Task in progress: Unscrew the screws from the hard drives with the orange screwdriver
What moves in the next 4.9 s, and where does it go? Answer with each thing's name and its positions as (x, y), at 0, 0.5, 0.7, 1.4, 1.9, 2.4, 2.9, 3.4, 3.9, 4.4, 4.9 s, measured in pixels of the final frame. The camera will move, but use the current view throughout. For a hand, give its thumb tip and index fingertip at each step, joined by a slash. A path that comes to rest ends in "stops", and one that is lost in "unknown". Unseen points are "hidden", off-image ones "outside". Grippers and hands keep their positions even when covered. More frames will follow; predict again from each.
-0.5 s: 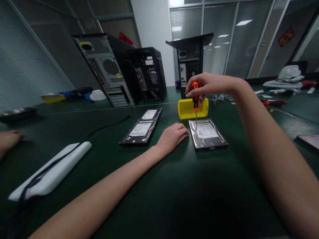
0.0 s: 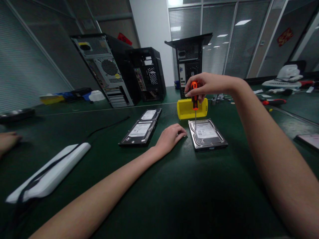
left hand: (186, 135)/(186, 135) (184, 136)/(188, 136) (184, 139)/(188, 138) (185, 139)/(186, 139) (191, 133)/(192, 132) (191, 134)/(192, 132) (190, 135)/(192, 132) (189, 135)/(192, 133) stops

